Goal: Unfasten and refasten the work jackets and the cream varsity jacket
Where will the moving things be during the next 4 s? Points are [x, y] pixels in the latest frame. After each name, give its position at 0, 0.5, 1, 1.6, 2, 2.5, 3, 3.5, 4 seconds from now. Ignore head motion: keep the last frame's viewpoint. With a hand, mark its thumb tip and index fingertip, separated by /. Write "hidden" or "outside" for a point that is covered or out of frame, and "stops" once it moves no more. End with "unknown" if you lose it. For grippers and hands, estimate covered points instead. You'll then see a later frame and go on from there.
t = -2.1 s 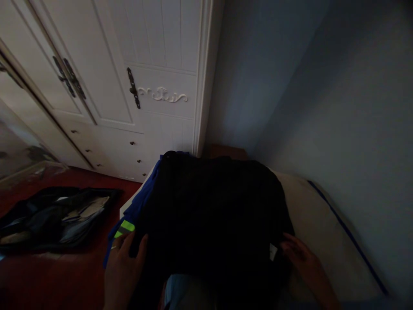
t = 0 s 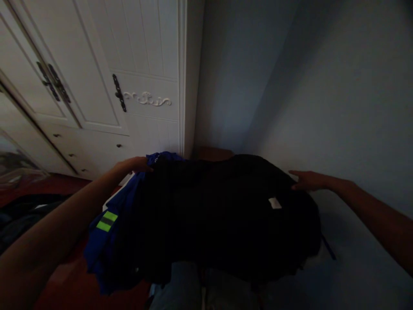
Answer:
black work jacket: [219, 217] [221, 216] [208, 207] [210, 205] [209, 210] [206, 207] [206, 208] [214, 222] [216, 206]
left hand: [155, 168]/[149, 166] [177, 159]/[169, 162] [177, 154]/[175, 156] [165, 164]/[162, 161] [189, 160]/[183, 157] [183, 155]/[184, 154] [173, 169]/[178, 159] [184, 171]/[177, 159] [175, 146]/[168, 146]
right hand: [289, 186]/[284, 179] [251, 170]/[247, 163] [233, 162]/[232, 159] [242, 182]/[239, 180] [221, 156]/[219, 151] [212, 162]/[214, 161] [233, 164]/[234, 165] [236, 168]/[223, 156] [261, 142]/[254, 139]

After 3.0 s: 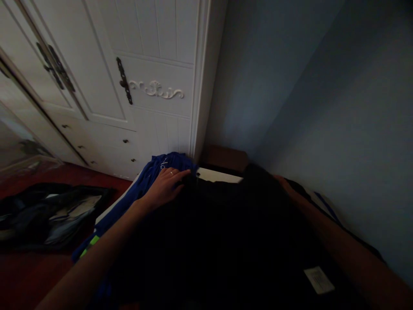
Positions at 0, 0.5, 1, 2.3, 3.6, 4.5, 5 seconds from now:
black work jacket: [223, 245] [230, 259] [236, 243] [240, 232] [231, 239] [239, 248] [232, 239]
left hand: [183, 184]/[190, 172] [195, 184]/[187, 166] [186, 154]/[177, 152] [176, 134]/[174, 133] [199, 154]/[195, 153] [155, 308]/[153, 291] unknown
right hand: [260, 182]/[260, 182] [261, 185]/[244, 167] [306, 158]/[294, 151] [310, 142]/[312, 142] unknown

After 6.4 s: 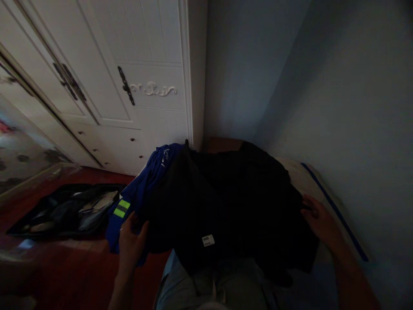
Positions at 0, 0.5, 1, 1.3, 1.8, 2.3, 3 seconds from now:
black work jacket: [223, 207] [222, 207] [220, 207] [224, 199] [215, 195] [214, 197] [208, 204]
left hand: [147, 220]/[136, 212] [152, 212]/[146, 212] [142, 160]/[142, 158] [147, 103]/[148, 103] [170, 152]/[174, 146] [213, 187]/[209, 170] [208, 200]/[205, 198]
right hand: [301, 209]/[300, 196] [286, 178]/[281, 179] [289, 173]/[285, 171] [308, 137]/[304, 133] [275, 155]/[268, 148] [255, 151]/[251, 160] [215, 168]/[218, 166]

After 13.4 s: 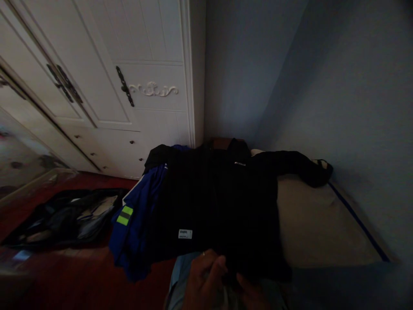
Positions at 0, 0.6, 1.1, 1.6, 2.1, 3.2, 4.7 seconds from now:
black work jacket: [219, 205] [217, 202] [217, 203] [223, 220] [224, 216] [221, 214] [220, 213]
left hand: [221, 260]/[222, 282] [214, 257]/[211, 252] [212, 244]/[210, 247] [222, 277]/[214, 265] [236, 281]/[230, 279] [232, 278]/[227, 279] [228, 280]/[224, 281]

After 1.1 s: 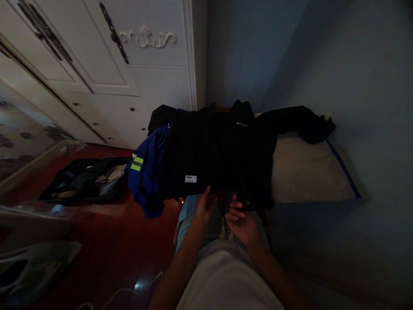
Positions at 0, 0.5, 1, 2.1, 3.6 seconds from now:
black work jacket: [216, 155] [221, 162] [222, 161] [219, 160] [219, 160]
left hand: [212, 187]/[209, 190] [218, 199]/[213, 195] [230, 202]/[225, 203] [226, 202]/[223, 204] [223, 204]/[220, 206]
right hand: [236, 206]/[238, 198] [240, 200]/[237, 201] [228, 204]/[229, 200] [229, 199]/[224, 200] [225, 201]/[225, 202]

